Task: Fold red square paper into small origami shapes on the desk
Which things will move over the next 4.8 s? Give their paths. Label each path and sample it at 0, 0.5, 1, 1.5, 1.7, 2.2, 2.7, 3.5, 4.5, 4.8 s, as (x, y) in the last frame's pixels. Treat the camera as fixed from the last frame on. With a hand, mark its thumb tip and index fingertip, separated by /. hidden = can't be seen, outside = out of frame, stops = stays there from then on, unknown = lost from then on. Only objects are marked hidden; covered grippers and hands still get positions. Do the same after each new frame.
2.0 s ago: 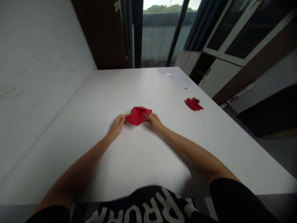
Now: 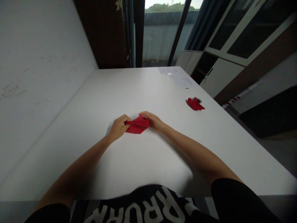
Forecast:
red origami paper: (138, 125) (137, 125) (138, 120) (138, 120) (136, 121) (134, 129) (135, 126) (131, 120) (113, 114) (101, 113)
left hand: (129, 124)/(130, 125) (128, 124)/(130, 124) (130, 122)/(128, 120) (131, 123)/(131, 119) (129, 124)/(130, 118) (130, 121)/(131, 113) (122, 114)/(124, 114) unknown
right hand: (145, 114)/(140, 115) (144, 116)/(143, 118) (153, 107)/(153, 110) (147, 111)/(147, 110) (147, 112)/(148, 111) (143, 117)/(142, 116) (145, 113)/(148, 117) (142, 117)/(141, 116) (188, 103)/(191, 101) (191, 106)/(192, 105)

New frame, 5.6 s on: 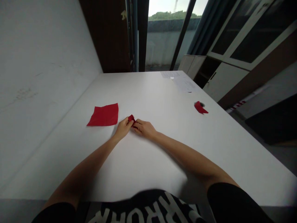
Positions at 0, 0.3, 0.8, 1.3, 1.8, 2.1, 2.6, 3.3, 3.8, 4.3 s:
red origami paper: (132, 121) (134, 125) (135, 127) (133, 121) (134, 119) (133, 118) (130, 119) (132, 122) (136, 125) (135, 117)
left hand: (134, 121)/(134, 120) (135, 123)/(136, 121) (134, 123)/(135, 122) (130, 119)/(131, 119) (129, 119)/(130, 114) (127, 116)/(127, 113) (126, 116)/(126, 114) (129, 118)/(129, 116) (135, 123)/(136, 116) (127, 117)/(126, 116)
right hand: (134, 128)/(132, 127) (138, 123)/(137, 122) (139, 121)/(139, 123) (143, 117)/(144, 119) (146, 115)/(146, 117) (146, 115)/(146, 117) (142, 118)/(144, 121) (137, 123)/(135, 124) (139, 121)/(139, 125) (144, 117)/(145, 122)

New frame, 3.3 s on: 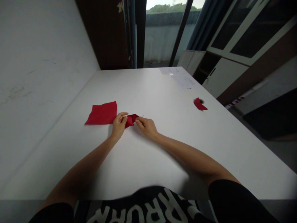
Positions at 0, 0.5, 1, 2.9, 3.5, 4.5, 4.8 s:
red origami paper: (130, 120) (135, 124) (134, 115) (134, 116) (134, 117) (132, 114) (134, 114)
left hand: (127, 117)/(128, 114) (134, 121)/(134, 114) (125, 116)/(125, 114) unknown
right hand: (136, 122)/(134, 122) (138, 119)/(138, 123) (143, 115)/(144, 120) (137, 122)/(139, 127) (137, 122)/(136, 126) (149, 111)/(149, 113) (140, 117)/(141, 114)

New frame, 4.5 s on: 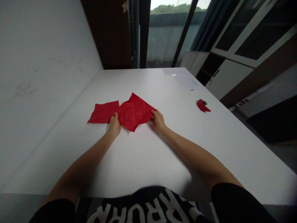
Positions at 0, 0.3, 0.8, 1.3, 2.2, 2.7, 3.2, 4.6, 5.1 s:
red origami paper: (135, 113) (136, 113) (130, 122) (130, 118) (106, 104) (100, 107) stops
red origami paper: (202, 106) (202, 106) (202, 106) (202, 106) (202, 106) (202, 106) (206, 103) (139, 120) (140, 117)
left hand: (118, 112)/(120, 112) (118, 112)/(122, 111) (124, 113)/(124, 113) (118, 109)/(122, 112) (99, 104)/(101, 105) (107, 112)/(105, 106) (103, 113)/(102, 107) (138, 119)/(140, 116) (136, 117)/(138, 117)
right hand: (151, 111)/(151, 113) (142, 116)/(143, 114) (143, 115)/(145, 119) (148, 110)/(145, 116) (155, 106)/(153, 112) (166, 100)/(164, 106) (205, 108)/(207, 108) (141, 120)/(139, 119) (145, 113)/(146, 116)

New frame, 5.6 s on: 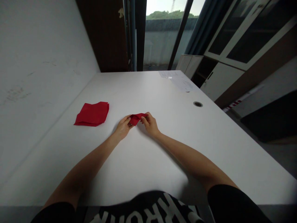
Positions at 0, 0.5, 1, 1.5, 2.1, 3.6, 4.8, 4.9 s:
left hand: (132, 118)/(133, 115) (133, 119)/(134, 118) (135, 119)/(134, 121) (134, 120)/(134, 121) (134, 123)/(136, 121) (130, 118)/(131, 119) (129, 116)/(131, 116) (129, 116)/(131, 116)
right hand: (142, 117)/(142, 118) (142, 115)/(143, 120) (140, 118)/(139, 119) (142, 115)/(142, 119) (144, 114)/(145, 119) (144, 115)/(146, 117) (138, 122)/(136, 119) (137, 122)/(135, 118)

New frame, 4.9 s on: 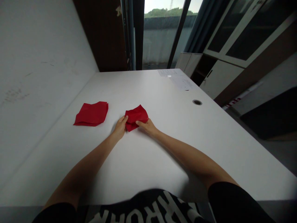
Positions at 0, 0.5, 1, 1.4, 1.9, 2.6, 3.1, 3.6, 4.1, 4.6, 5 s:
red origami paper: (136, 117) (136, 117) (141, 113) (143, 113) (144, 112) (140, 114) (139, 117) (140, 115) (140, 115) (138, 115) (137, 118)
left hand: (129, 115)/(131, 116) (128, 116)/(130, 116) (133, 123)/(134, 119) (131, 119)/(132, 119) (130, 117)/(130, 118) (135, 122)/(131, 123) (127, 116)/(128, 120) (136, 120)/(137, 120) (131, 118)/(132, 123) (126, 113)/(130, 113) (129, 114)/(135, 114)
right hand: (137, 122)/(135, 118) (137, 122)/(136, 120) (141, 117)/(140, 116) (143, 115)/(143, 115) (148, 112)/(148, 112) (139, 118)/(139, 117) (143, 114)/(143, 113) (141, 119)/(140, 117) (144, 118)/(143, 115) (147, 114)/(149, 110) (145, 116)/(146, 116)

